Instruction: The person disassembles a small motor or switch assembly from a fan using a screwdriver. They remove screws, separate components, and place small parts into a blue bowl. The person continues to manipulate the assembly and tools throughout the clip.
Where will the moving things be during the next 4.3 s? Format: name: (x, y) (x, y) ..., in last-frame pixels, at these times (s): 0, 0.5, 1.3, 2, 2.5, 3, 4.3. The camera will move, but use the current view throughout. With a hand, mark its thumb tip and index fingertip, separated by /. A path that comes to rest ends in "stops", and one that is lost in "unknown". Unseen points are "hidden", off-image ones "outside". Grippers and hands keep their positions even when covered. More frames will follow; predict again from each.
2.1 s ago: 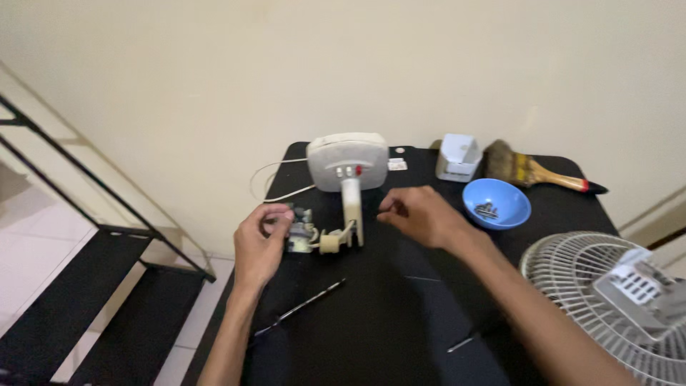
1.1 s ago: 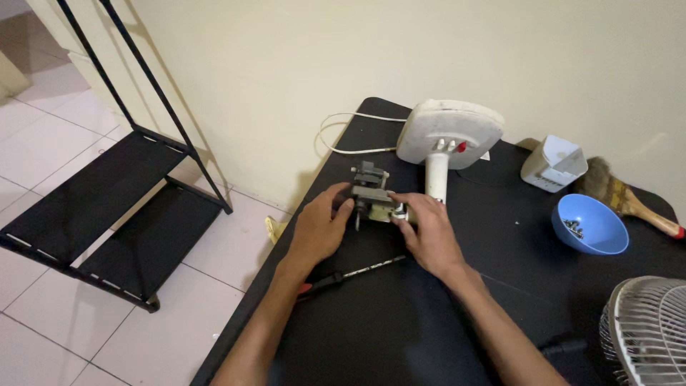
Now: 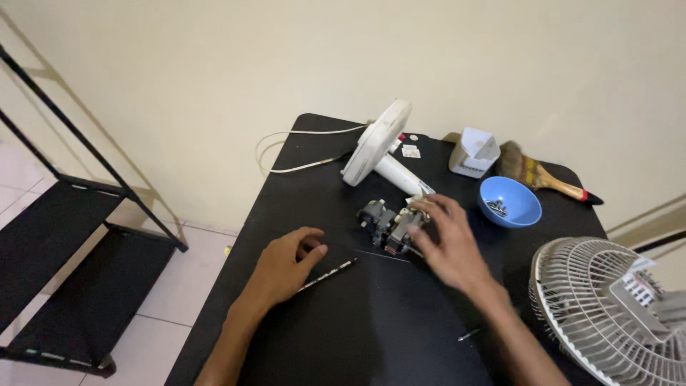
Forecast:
dark gearbox with white wheel: (373, 216) (376, 219) (389, 221) (395, 225) (393, 222) (375, 224) (386, 282)
red and black screwdriver: (303, 287) (303, 287) (338, 273) (339, 286) stops
bent metal link arm: hidden hidden hidden hidden hidden (398, 196) (411, 252)
left hand: (322, 249)/(319, 236) (341, 270)/(328, 246) (331, 280)/(323, 277) (401, 248)/(400, 214) (390, 242)/(397, 210) (376, 241)/(386, 208) (371, 287)/(394, 273)
right hand: (410, 231)/(414, 204) (390, 253)/(404, 212) (414, 251)/(423, 203) (421, 254)/(425, 206) (426, 253)/(427, 207) (427, 252)/(427, 209) (415, 259)/(413, 251)

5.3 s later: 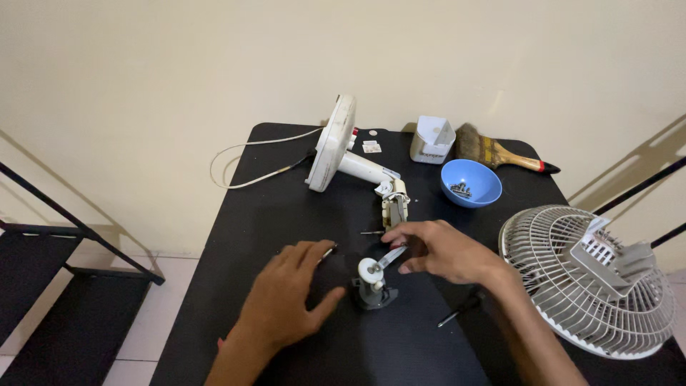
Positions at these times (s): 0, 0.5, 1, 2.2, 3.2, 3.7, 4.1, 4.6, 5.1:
dark gearbox with white wheel: (372, 285) (372, 285) (372, 285) (358, 269) (293, 235) (293, 236) (300, 238) (296, 236) (294, 235)
red and black screwdriver: (279, 296) (276, 288) (304, 275) (411, 214) (377, 235) (372, 231) (383, 238) (382, 235) (376, 229)
bent metal link arm: (391, 256) (387, 255) hidden (388, 249) (321, 241) (319, 241) (321, 247) (316, 244) (315, 236)
left hand: (340, 293)/(328, 243) (294, 284)/(282, 282) (322, 252)/(314, 252) (374, 287)/(364, 254) (309, 251)/(296, 219) (308, 253)/(299, 220) (308, 257)/(304, 223) (304, 256)/(300, 222) (303, 252)/(294, 216)
right hand: (399, 272)/(388, 242) (402, 247)/(398, 210) (349, 266)/(352, 248) (419, 237)/(418, 221) (406, 249)/(415, 244) (408, 256)/(409, 231) (402, 235)/(429, 260) (398, 240)/(407, 241) (393, 240)/(407, 242)

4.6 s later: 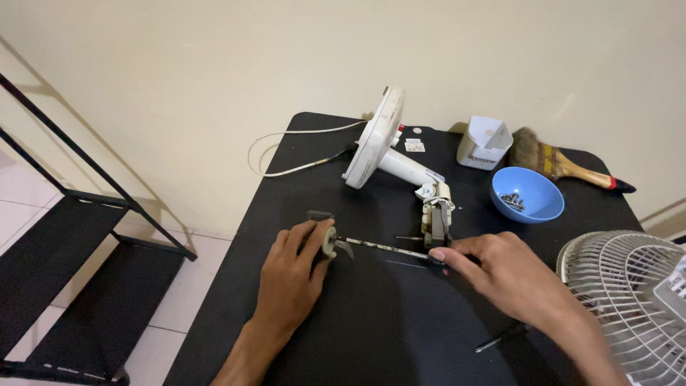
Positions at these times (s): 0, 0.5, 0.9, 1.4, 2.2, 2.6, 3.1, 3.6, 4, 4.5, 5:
red and black screwdriver: (427, 257) (423, 251) (419, 266) (409, 260) (411, 266) (410, 265) (413, 266) (418, 267) stops
left hand: (330, 259)/(329, 223) (329, 255)/(323, 216) (327, 253)/(321, 239) (322, 251)/(311, 236) (325, 248)/(311, 236) (325, 250)/(312, 236) (328, 251)/(315, 237) (330, 254)/(317, 240) stops
right hand: (434, 254)/(444, 255) (429, 254)/(443, 256) (422, 264)/(432, 270) (413, 278)/(429, 248) (422, 273)/(430, 274) (424, 276)/(429, 265) (418, 273)/(418, 260) (411, 285)/(413, 260) (428, 298)/(417, 269) (411, 280)/(415, 265) (425, 278)/(421, 271)

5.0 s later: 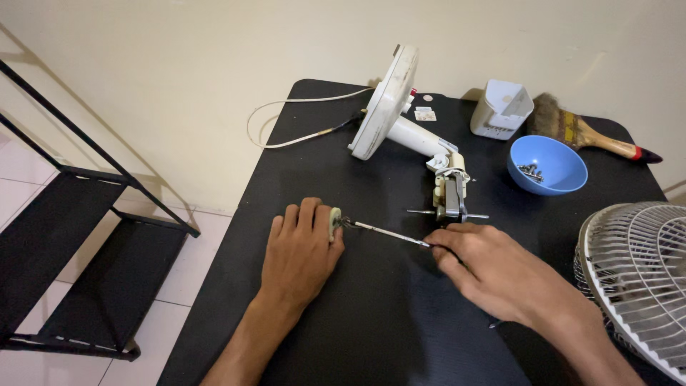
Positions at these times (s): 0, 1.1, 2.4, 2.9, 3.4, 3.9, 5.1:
dark gearbox with white wheel: (332, 221) (334, 224) (337, 224) (337, 224) (335, 224) (336, 223) (354, 244)
red and black screwdriver: (431, 246) (433, 249) (435, 253) (437, 251) (449, 274) (451, 312) (452, 326)
bent metal link arm: (348, 224) (350, 224) (351, 224) (350, 223) (367, 234) stops
small metal screw: (344, 221) (346, 222) (348, 222) (347, 223) (363, 250) (376, 245) (386, 243)
left hand: (340, 230)/(326, 216) (341, 232)/(329, 220) (344, 233)/(331, 222) (346, 231)/(331, 221) (343, 230)/(330, 219) (344, 231)/(330, 220) (357, 250)/(352, 223)
right hand: (439, 253)/(435, 246) (440, 280)/(432, 248) (443, 283)/(438, 257) (435, 272)/(436, 252) (451, 302)/(456, 284) (441, 335)/(460, 311) (389, 256)/(387, 239)

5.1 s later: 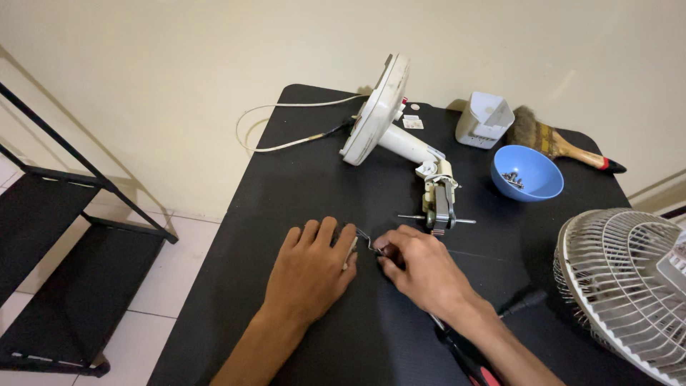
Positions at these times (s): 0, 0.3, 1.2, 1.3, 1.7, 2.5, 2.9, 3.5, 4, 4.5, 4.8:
dark gearbox with white wheel: (349, 251) (348, 250) (339, 245) (339, 244) (341, 242) (346, 257) (354, 263) (355, 264) (337, 242) (317, 234) (306, 229)
red and black screwdriver: (439, 325) (439, 325) (439, 325) (439, 325) (439, 325) (439, 325) (439, 325) (439, 325) (439, 325) (439, 313) (433, 290)
small metal screw: (381, 250) (389, 249) (529, 158) (532, 157) hidden hidden hidden hidden hidden hidden hidden
left hand: (352, 257)/(347, 229) (352, 258)/(344, 233) (360, 254)/(342, 230) (360, 255)/(342, 227) (357, 250)/(344, 232) (356, 272)/(349, 242) (350, 270)/(349, 240) (378, 285)/(356, 243) (358, 251)/(343, 235) (294, 199)/(328, 213) (278, 193)/(317, 210)
right hand: (384, 263)/(381, 246) (391, 256)/(392, 251) (536, 163)/(531, 166) (537, 161)/(533, 158) (491, 174)/(497, 166) (362, 274)/(349, 232) (372, 269)/(364, 250) (384, 258)/(373, 242) (389, 269)/(391, 243) (422, 311)/(431, 288) (406, 274)/(412, 262)

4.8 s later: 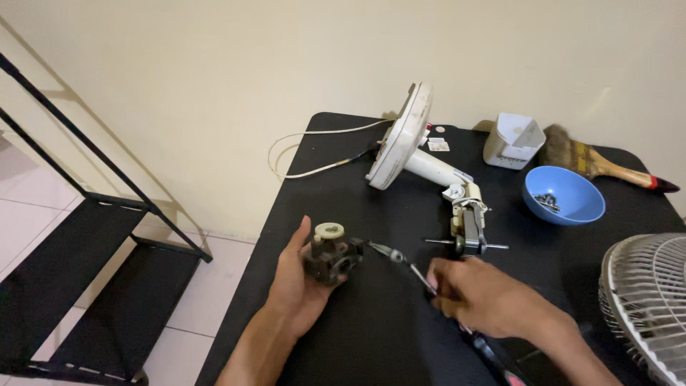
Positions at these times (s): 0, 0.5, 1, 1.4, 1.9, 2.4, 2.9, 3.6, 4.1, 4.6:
dark gearbox with white wheel: (331, 255) (317, 239) (311, 237) (313, 237) (314, 242) (329, 248) (355, 259) (346, 245) (325, 226) (319, 224)
red and black screwdriver: (461, 322) (438, 312) (438, 315) (452, 325) (452, 325) (452, 325) (452, 325) (452, 325) (434, 305) (420, 257)
bent metal link arm: (385, 251) (385, 251) (385, 251) (362, 233) (359, 227) (538, 192) (553, 205) stops
left hand: (305, 220)/(343, 236) (295, 219)/(314, 225) (286, 215)/(320, 229) (290, 215)/(317, 230) (291, 218)/(316, 230) (300, 229)/(333, 230) (333, 241)/(352, 249) (322, 232)/(345, 237) (305, 214)/(324, 225) (300, 219)/(317, 205)
right hand: (433, 303)/(438, 290) (403, 282)/(403, 263) (412, 303)/(420, 279) (378, 253)/(380, 219) (369, 235)/(374, 236) (556, 204)/(563, 202) (579, 209)/(579, 205) (454, 314)/(478, 302) (424, 309)/(435, 304) (410, 260)/(405, 253)

